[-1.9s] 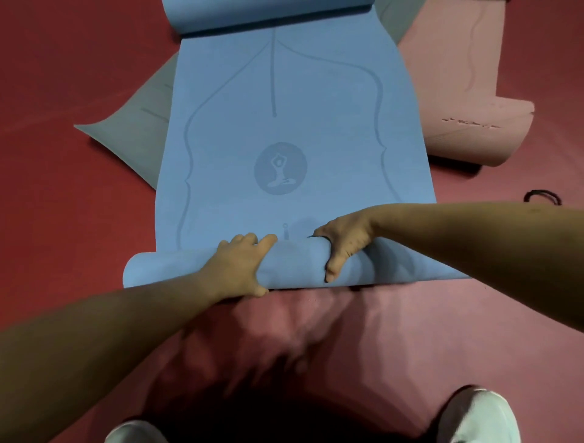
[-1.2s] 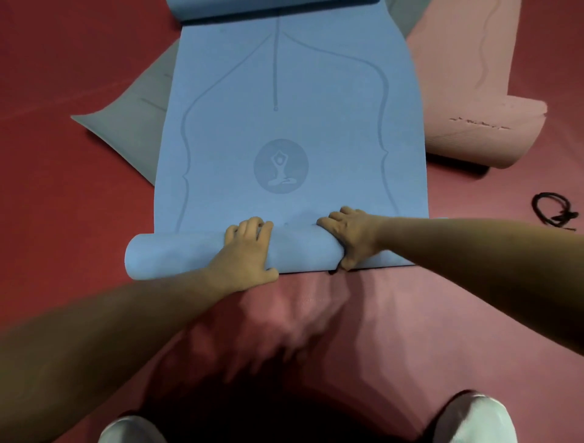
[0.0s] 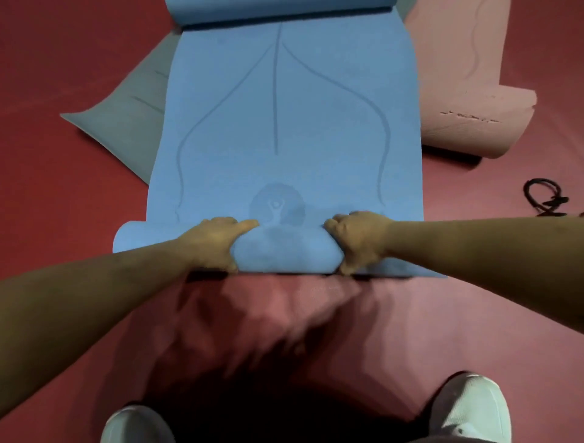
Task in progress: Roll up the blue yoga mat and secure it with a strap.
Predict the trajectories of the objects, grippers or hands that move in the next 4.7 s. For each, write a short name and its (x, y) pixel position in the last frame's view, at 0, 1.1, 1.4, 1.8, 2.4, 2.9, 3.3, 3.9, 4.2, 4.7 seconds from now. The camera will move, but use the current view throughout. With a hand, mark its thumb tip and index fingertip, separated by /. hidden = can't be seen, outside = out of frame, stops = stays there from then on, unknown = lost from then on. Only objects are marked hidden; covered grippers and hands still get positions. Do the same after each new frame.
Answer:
blue yoga mat: (285, 160) (288, 161) (291, 145) (289, 149) (292, 181) (292, 175) (296, 164) (298, 153) (303, 184) (299, 198)
left hand: (238, 273)/(259, 227) (260, 263)/(257, 223) (261, 228)/(255, 202) (258, 247)/(268, 196) (253, 298)/(265, 251) (269, 296)/(270, 228) (274, 257)/(279, 200) (271, 241)/(274, 185) (266, 279)/(275, 224) (276, 246)/(280, 213)
right hand: (341, 273)/(331, 233) (346, 225)/(358, 222) (343, 259)/(349, 207) (344, 249)/(349, 212) (347, 302)/(336, 255) (351, 248)/(356, 225) (332, 282)/(342, 216) (332, 259)/(334, 195) (333, 298)/(334, 243) (343, 263)/(337, 223)

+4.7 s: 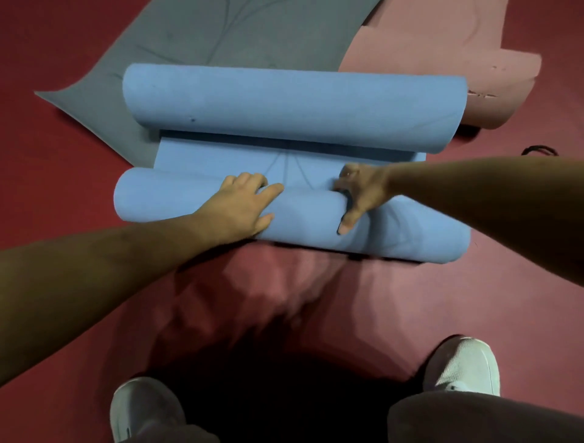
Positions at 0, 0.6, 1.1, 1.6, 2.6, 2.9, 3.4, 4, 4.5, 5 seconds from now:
blue yoga mat: (294, 169) (295, 160) (305, 210) (314, 176) (313, 220) (318, 202) (316, 184) (319, 161) (326, 167) (328, 194)
left hand: (272, 218)/(275, 185) (270, 221)/(283, 163) (274, 256)/(288, 202) (271, 255)/(283, 179) (287, 240)/(289, 181) (276, 261)/(291, 191) (275, 221)/(275, 161) (285, 201)/(304, 138) (279, 196)/(307, 135) (283, 217)/(300, 160)
right hand: (339, 233)/(334, 195) (331, 238)/(336, 170) (349, 274)/(340, 232) (360, 191)/(366, 176) (344, 283)/(330, 233) (357, 221)/(351, 180) (332, 246)/(346, 182) (334, 222)/(339, 146) (335, 210)/(336, 160) (347, 230)/(340, 191)

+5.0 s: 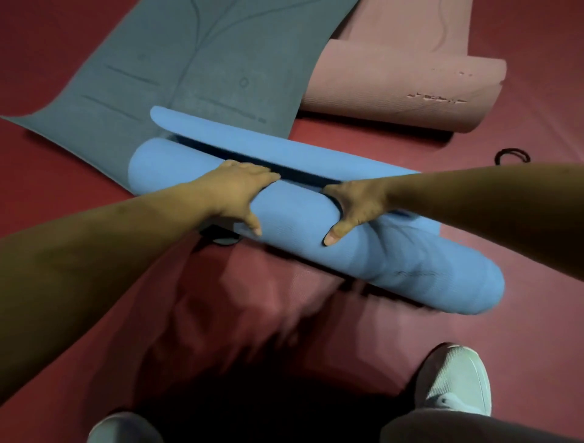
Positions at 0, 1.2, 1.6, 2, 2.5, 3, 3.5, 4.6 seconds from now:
blue yoga mat: (306, 208) (323, 179) (318, 178) (312, 152) (229, 52) (246, 126) outside hidden
left hand: (261, 234)/(276, 175) (295, 188)/(293, 150) (295, 198)/(291, 142) (282, 186)/(281, 104) (227, 180)/(161, 11) (270, 212)/(192, 82) (326, 177)/(184, 119) unknown
right hand: (326, 244)/(318, 204) (330, 187)/(359, 159) (335, 221)/(352, 168) (332, 194)/(338, 121) (253, 35)/outside unknown

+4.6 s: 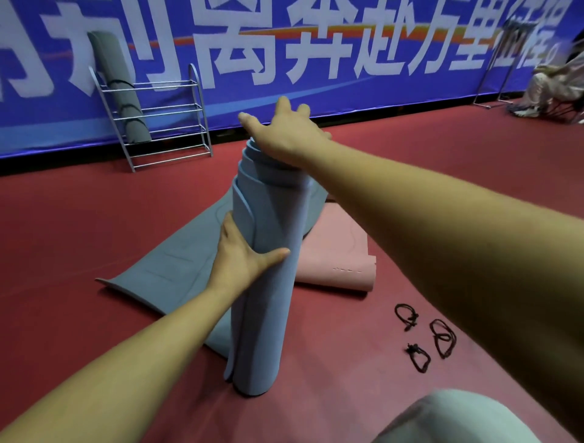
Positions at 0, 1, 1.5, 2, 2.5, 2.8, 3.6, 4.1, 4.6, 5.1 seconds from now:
blue yoga mat: (265, 274) (325, 270) (334, 277) (331, 281) (346, 279) (343, 272) (361, 287) (357, 286) (305, 284) (246, 289)
black elastic loop strap: (418, 357) (418, 357) (418, 357) (418, 357) (418, 357) (418, 357) (406, 347) (409, 339) (381, 255) (321, 200)
left hand: (288, 252)/(237, 213) (346, 241)/(299, 193) (355, 246)/(310, 198) (360, 251)/(304, 198) (381, 255)/(330, 197) (390, 237)/(345, 178) (407, 292)/(388, 245) (402, 281)/(377, 231) (346, 258)/(311, 200) (274, 253)/(229, 195)
right hand: (243, 114)/(283, 109) (288, 132)/(316, 139) (305, 160)/(331, 158) (309, 165)/(331, 162) (337, 162)/(350, 163) (395, 133)/(387, 158) (406, 348)/(411, 352) (404, 334)/(407, 334) (387, 249)/(382, 247) (311, 180)/(307, 182)

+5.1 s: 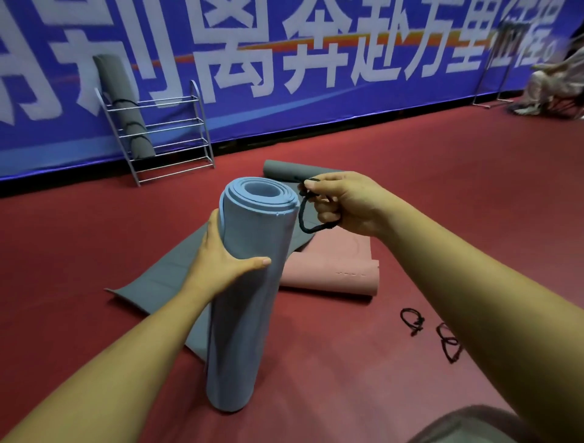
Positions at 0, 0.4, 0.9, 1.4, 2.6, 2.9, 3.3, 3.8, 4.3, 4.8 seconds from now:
blue yoga mat: (246, 297) (243, 293) (249, 292) (253, 292) (237, 290) (237, 292) (244, 293) (224, 290) (215, 290) (217, 290)
black elastic loop strap: (315, 208) (263, 212) (254, 196) (264, 203) (253, 206) (239, 191) (237, 210) (232, 207) (212, 219) (201, 234)
left hand: (273, 261)/(228, 206) (270, 255)/(229, 199) (276, 252)/(244, 190) (279, 248)/(256, 184) (240, 211)/(225, 189) (243, 219)/(229, 194) (263, 229)/(245, 182) (206, 208)/(204, 199) (181, 192)/(186, 186) (173, 192)/(169, 207)
right hand: (305, 189)/(302, 191) (278, 188)/(281, 197) (268, 166)/(267, 165) (267, 178)/(259, 173) (291, 194)/(285, 203) (262, 147)/(265, 159) (220, 185)/(233, 187) (271, 211)/(273, 223) (237, 229)/(251, 184) (214, 245)/(226, 189)

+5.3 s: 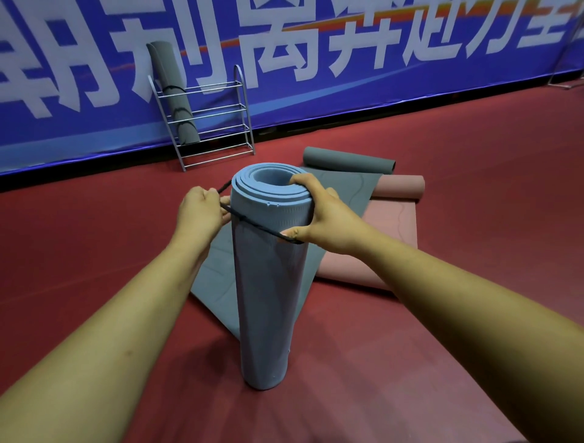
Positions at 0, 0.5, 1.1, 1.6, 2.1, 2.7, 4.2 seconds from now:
blue yoga mat: (267, 281) (272, 280) (272, 280) (272, 280) (269, 277) (273, 272) outside
black elastic loop strap: (260, 227) (275, 232) (279, 275) (274, 286) (273, 281) (274, 277) outside
left hand: (209, 191)/(217, 198) (227, 218)/(225, 233) (233, 262)/(231, 277) (232, 270)/(231, 284) (257, 275)/(251, 253) (262, 288)/(256, 247) outside
right hand: (281, 232)/(288, 179) (318, 205)/(313, 204) (322, 262)/(324, 264) (310, 278)/(309, 282) (295, 284)/(287, 262) (284, 291)/(290, 250) outside

